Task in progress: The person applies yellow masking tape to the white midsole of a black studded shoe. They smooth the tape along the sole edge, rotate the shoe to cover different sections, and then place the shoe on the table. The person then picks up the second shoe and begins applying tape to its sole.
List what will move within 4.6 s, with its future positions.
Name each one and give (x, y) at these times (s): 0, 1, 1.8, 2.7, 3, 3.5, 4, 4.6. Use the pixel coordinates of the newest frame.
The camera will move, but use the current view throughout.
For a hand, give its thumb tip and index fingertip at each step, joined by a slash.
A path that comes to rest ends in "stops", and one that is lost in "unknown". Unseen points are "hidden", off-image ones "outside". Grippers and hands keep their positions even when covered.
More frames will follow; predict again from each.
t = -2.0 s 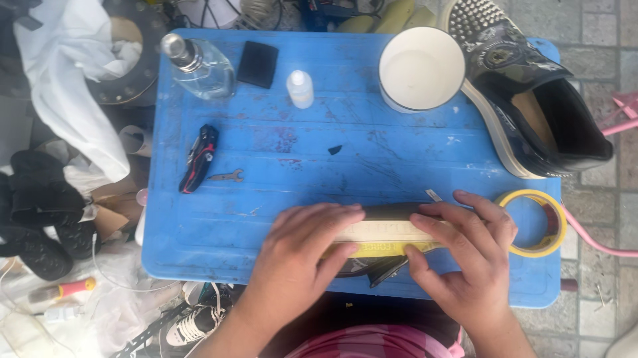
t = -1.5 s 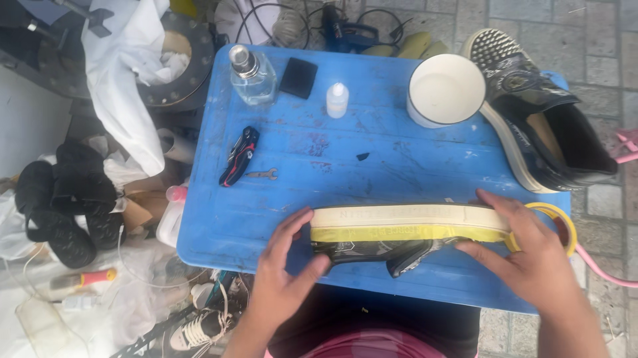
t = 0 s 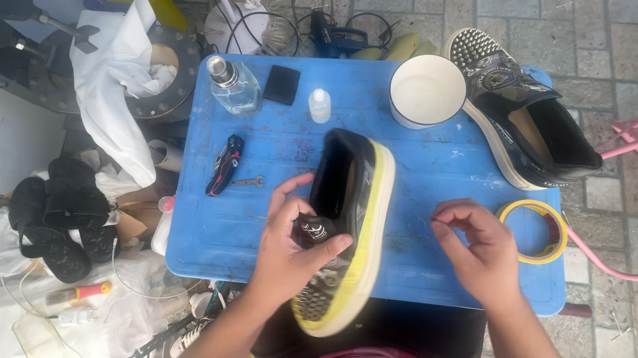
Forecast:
black studded shoe with yellow tape: (346, 231) (343, 242) (362, 236) (356, 241) (353, 240) stops
left hand: (342, 240)/(313, 225) (342, 297)/(336, 281) (383, 238)/(390, 202) (372, 248)/(390, 198) (371, 244)/(373, 199) (365, 245)/(365, 195) stops
right hand: (436, 225)/(437, 219) (417, 194)/(424, 189) (423, 238)/(432, 232) (387, 247)/(391, 237) (389, 253)/(384, 235) (388, 254)/(377, 233) (392, 257)/(374, 234) (384, 253)/(373, 232)

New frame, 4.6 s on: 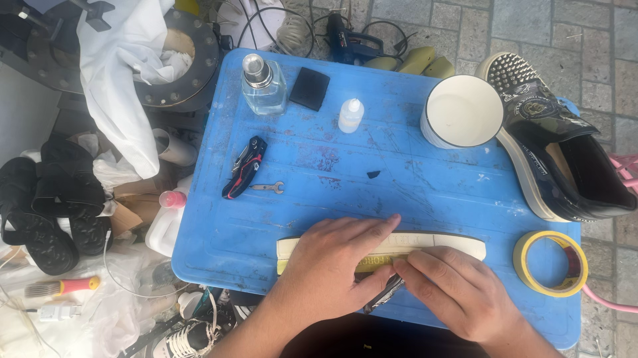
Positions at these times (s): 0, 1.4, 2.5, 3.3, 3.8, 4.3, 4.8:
black studded shoe with yellow tape: (379, 263) (383, 262) (391, 259) (392, 256) stops
small metal blade: (399, 257) (417, 257) (447, 257) (464, 255) stops
left hand: (393, 270)/(397, 218) (393, 272)/(398, 216) (393, 268)/(400, 215) (391, 266)/(398, 214) (392, 264)/(400, 213) (394, 276)/(399, 211) (392, 295)/(396, 211)
right hand: (411, 282)/(405, 260) (418, 274)/(421, 259) (440, 272)/(449, 260) (456, 270)/(470, 254) (466, 266)/(479, 258) (462, 266)/(476, 258) (458, 267)/(474, 260)

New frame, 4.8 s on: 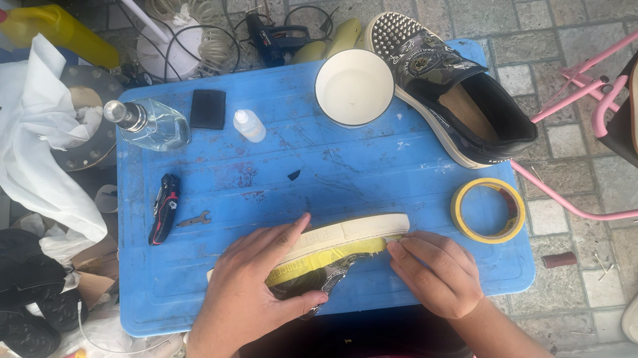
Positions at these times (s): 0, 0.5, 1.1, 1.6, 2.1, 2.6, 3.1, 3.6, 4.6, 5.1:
black studded shoe with yellow tape: (313, 257) (315, 255) (315, 253) (300, 237) (316, 273) (360, 317) (368, 351) (365, 343) stops
left hand: (323, 300)/(306, 215) (323, 297)/(305, 214) (323, 310)/(301, 210) (277, 243)/(287, 173) (315, 286)/(299, 186) (349, 338)/(316, 259) (379, 294)/(359, 242) (380, 296)/(362, 242) (380, 302)/(366, 242) (380, 304)/(366, 243)
right hand: (391, 250)/(394, 243) (395, 247)/(398, 238) (408, 240)/(412, 235) (414, 229)/(417, 216) (400, 216)/(393, 210) (394, 245)/(392, 237) (410, 275)/(415, 271) (395, 284)/(397, 276) (394, 300)/(386, 279) (389, 290)/(392, 274)

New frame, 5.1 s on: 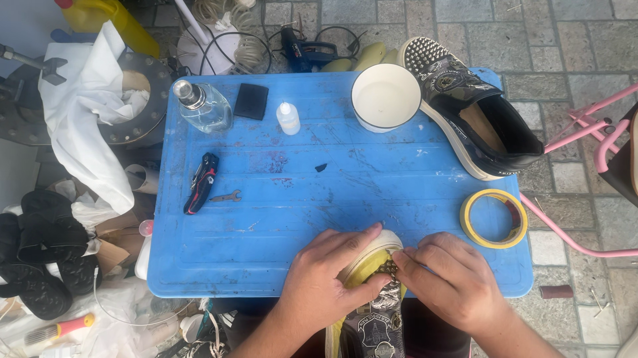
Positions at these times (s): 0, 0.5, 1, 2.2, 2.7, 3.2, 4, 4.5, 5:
black studded shoe with yellow tape: (369, 310) (370, 308) (370, 307) (370, 307) (369, 306) (363, 306) (356, 305) stops
left hand: (386, 280)/(379, 224) (384, 279)/(377, 224) (383, 281)/(377, 224) (382, 283)/(374, 225) (371, 264)/(369, 226) (361, 259)/(365, 233) (356, 256)/(359, 233) stops
right hand: (396, 268)/(400, 251) (399, 266)/(405, 252) (396, 273)/(400, 252) (396, 272)/(402, 254) (395, 265)/(402, 256) (405, 261)/(409, 251) (381, 257)/(380, 246) stops

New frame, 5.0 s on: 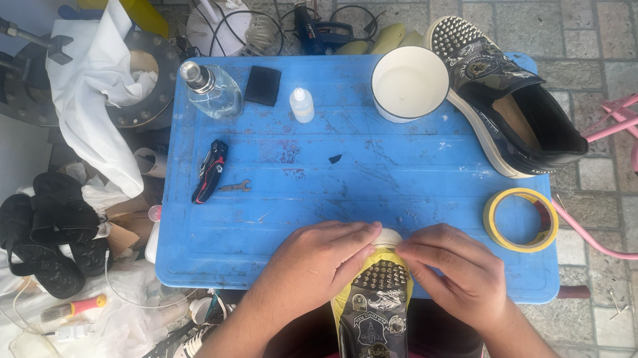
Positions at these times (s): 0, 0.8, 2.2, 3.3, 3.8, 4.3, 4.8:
right hand: (402, 256)/(405, 246) (405, 258)/(408, 248) (397, 270)/(398, 249) (395, 270)/(394, 252) (398, 273)/(403, 256) (401, 275)/(410, 264) (405, 280)/(414, 272)

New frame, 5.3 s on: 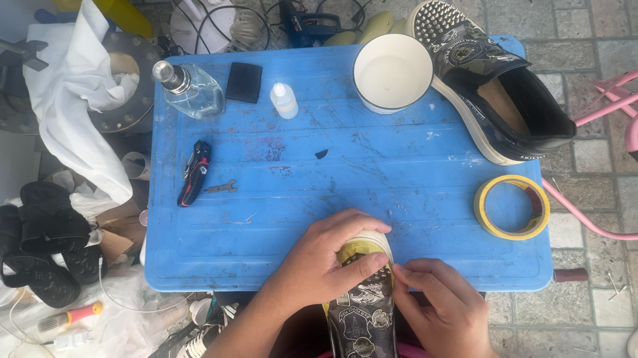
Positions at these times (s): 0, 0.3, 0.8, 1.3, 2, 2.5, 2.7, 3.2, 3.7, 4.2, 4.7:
black studded shoe with yellow tape: (360, 303) (358, 303) (354, 305) (353, 307) stops
left hand: (386, 259)/(386, 231) (356, 256)/(380, 220) (355, 256)/(376, 219) (356, 259)/(375, 221) (353, 264)/(366, 228) (355, 267)/(367, 228) stops
right hand: (395, 277)/(402, 268) (405, 268)/(416, 239) (384, 255)/(384, 239) (384, 255)/(383, 240) (384, 266)/(378, 244) (381, 259)/(378, 242) (385, 266)/(377, 244) (379, 262)/(377, 241) (385, 268)/(372, 245) (377, 262)/(373, 243) (379, 264)/(370, 243)

